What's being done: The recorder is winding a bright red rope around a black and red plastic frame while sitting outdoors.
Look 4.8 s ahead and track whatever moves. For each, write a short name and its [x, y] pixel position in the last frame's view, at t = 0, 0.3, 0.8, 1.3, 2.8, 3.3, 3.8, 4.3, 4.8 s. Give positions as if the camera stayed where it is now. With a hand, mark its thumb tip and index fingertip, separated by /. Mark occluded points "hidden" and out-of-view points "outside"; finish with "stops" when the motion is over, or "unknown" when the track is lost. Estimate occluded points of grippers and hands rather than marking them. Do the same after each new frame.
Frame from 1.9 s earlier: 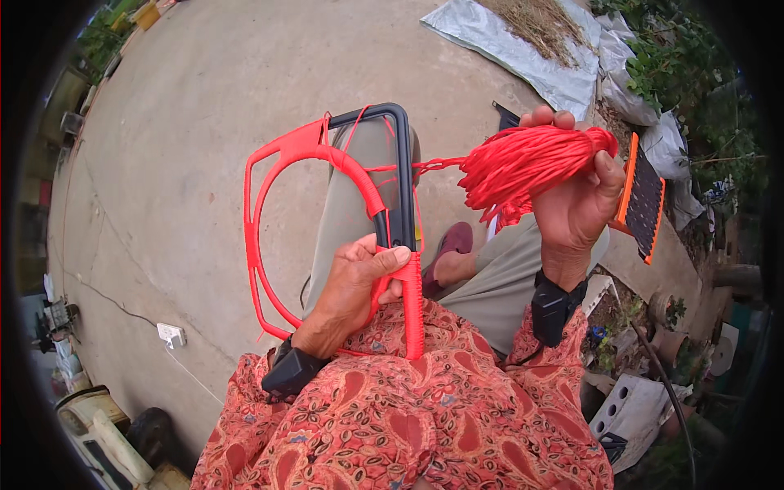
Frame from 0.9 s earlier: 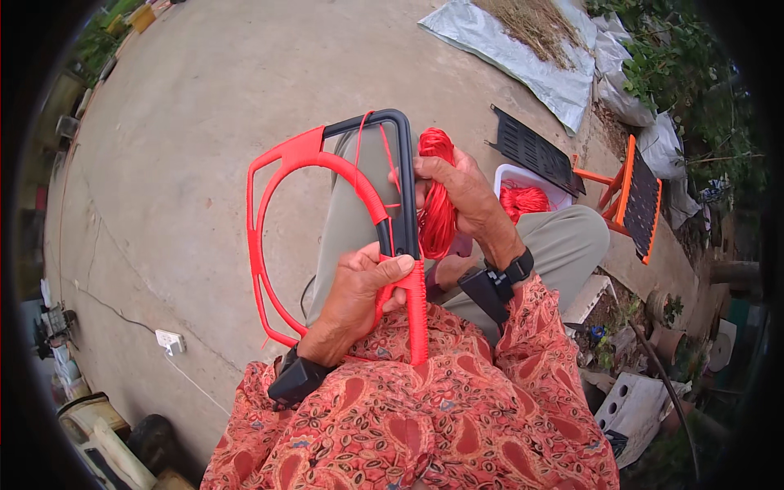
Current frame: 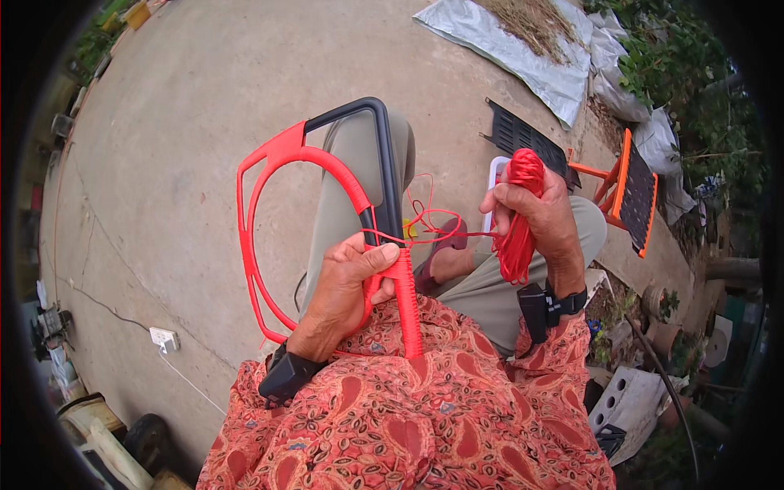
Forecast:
black and red plastic frame: [356, 196] [357, 191] [351, 196] [360, 198] [365, 196] [370, 198] [374, 201] stops
bundle of bright red rope: [521, 214] [649, 283] [553, 262] [498, 265] [469, 269] [449, 228] [451, 233] [455, 240] [456, 241]
left hand: [393, 247]/[396, 246] [385, 242]/[390, 242] [387, 241]/[396, 236] [394, 247]/[399, 245] [399, 245]/[401, 244] [404, 246]/[408, 243] [375, 241]/[393, 254] [378, 234]/[397, 245] [415, 246]/[420, 240]
right hand: [501, 195]/[504, 193] [649, 248]/[650, 249] [539, 242]/[537, 234] [478, 254]/[488, 265] [454, 247]/[460, 260] [412, 212]/[430, 223] [412, 220]/[436, 227] [418, 221]/[441, 232] [417, 220]/[442, 234]

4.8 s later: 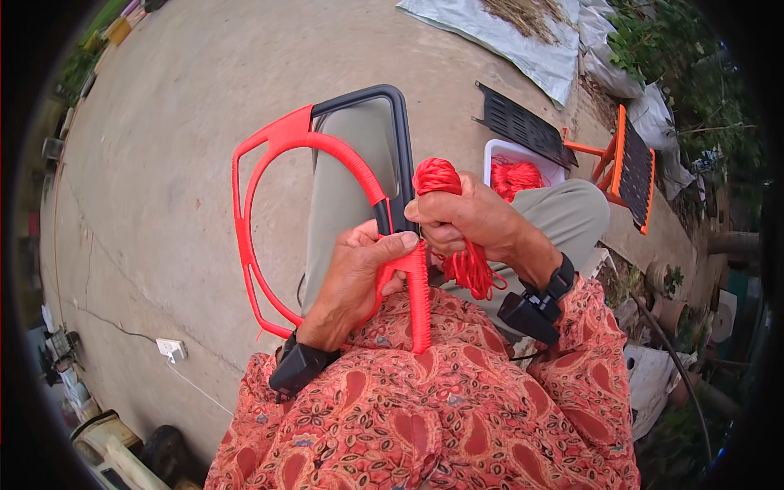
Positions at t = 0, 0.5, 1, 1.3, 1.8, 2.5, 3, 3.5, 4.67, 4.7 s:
black and red plastic frame: [371, 189] [366, 186] [364, 182] [366, 183] [345, 217] [334, 216] [336, 209] [367, 180] [359, 186] [359, 185]
bundle of bright red rope: [453, 225] [472, 214] [472, 302] [503, 253] [409, 136] [385, 135] [389, 131] [466, 114] [357, 212] [357, 212]
left hand: [412, 234]/[417, 227] [409, 232]/[410, 227] [403, 228]/[403, 229] [402, 232]/[404, 231] [425, 242]/[424, 231] [403, 225]/[403, 216] [410, 229]/[413, 225] [407, 234]/[408, 231] stops
right hand: [412, 206]/[439, 219] [445, 169]/[439, 186] [467, 299]/[456, 272] [498, 265]/[487, 239] [369, 211]/[350, 189] [357, 227]/[341, 217] [356, 219]/[335, 205] [496, 83]/[481, 81] [440, 215]/[417, 205] [440, 208]/[417, 196]

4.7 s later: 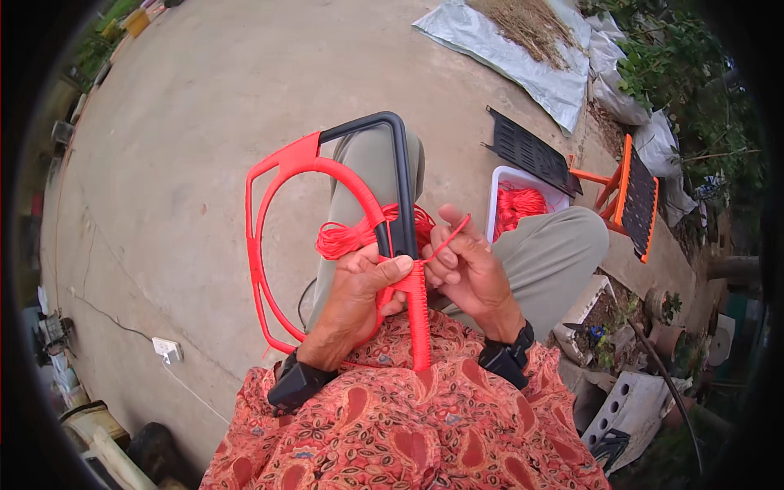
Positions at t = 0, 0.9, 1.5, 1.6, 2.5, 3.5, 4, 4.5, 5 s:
black and red plastic frame: [369, 208] [335, 218] [346, 221] [351, 214] [346, 188] [359, 188] [358, 191] [375, 199] [380, 201]
bundle of bright red rope: [365, 234] [338, 206] [311, 209] [330, 183] [623, 212] [536, 234] [457, 267] [475, 256] [455, 237]
left hand: [407, 257]/[411, 252] [406, 260]/[405, 247] [409, 260]/[404, 245] [407, 258]/[404, 244] [385, 231]/[388, 228] [399, 234]/[399, 235] [397, 236]/[400, 238] [377, 234]/[384, 250] [376, 235]/[394, 248]
right hand: [448, 236]/[426, 223] [332, 218]/[341, 211] [315, 236]/[323, 218] [323, 203]/[331, 186] [620, 202]/[629, 194] [518, 221]/[525, 220] [434, 262]/[435, 260] [471, 229]/[466, 227] [428, 215]/[438, 215]

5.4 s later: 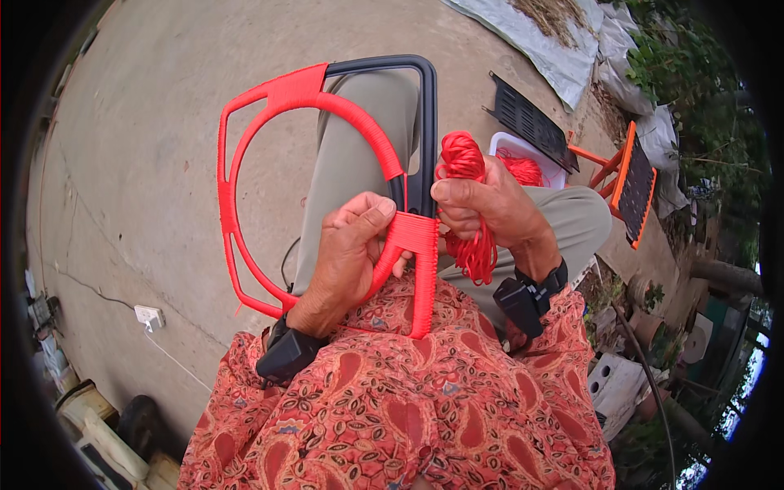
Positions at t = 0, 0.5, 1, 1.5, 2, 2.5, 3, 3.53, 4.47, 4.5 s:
black and red plastic frame: [387, 162] [384, 164] [385, 165] [382, 161] [379, 162] [374, 161] [382, 165] [367, 169] stops
bundle of bright red rope: [468, 206] [467, 211] [467, 215] [477, 214] [489, 227] [488, 293] [509, 209] [338, 189] [359, 193] [359, 193]
left hand: [381, 199]/[393, 212] [394, 205]/[408, 219] [394, 208]/[410, 226] [420, 213]/[420, 213] [416, 215]/[413, 214] [406, 213]/[408, 213] [418, 227]/[422, 220] [405, 229]/[410, 222] [404, 218]/[409, 218] [404, 218]/[409, 218]
right hand: [438, 185]/[452, 184] [438, 186]/[448, 186] [434, 187]/[451, 191] [454, 177]/[458, 186] [485, 193]/[472, 196] [487, 291]/[470, 264] [495, 202]/[507, 178] [374, 194]/[355, 162] [531, 159]/[505, 173] [526, 150]/[497, 163]

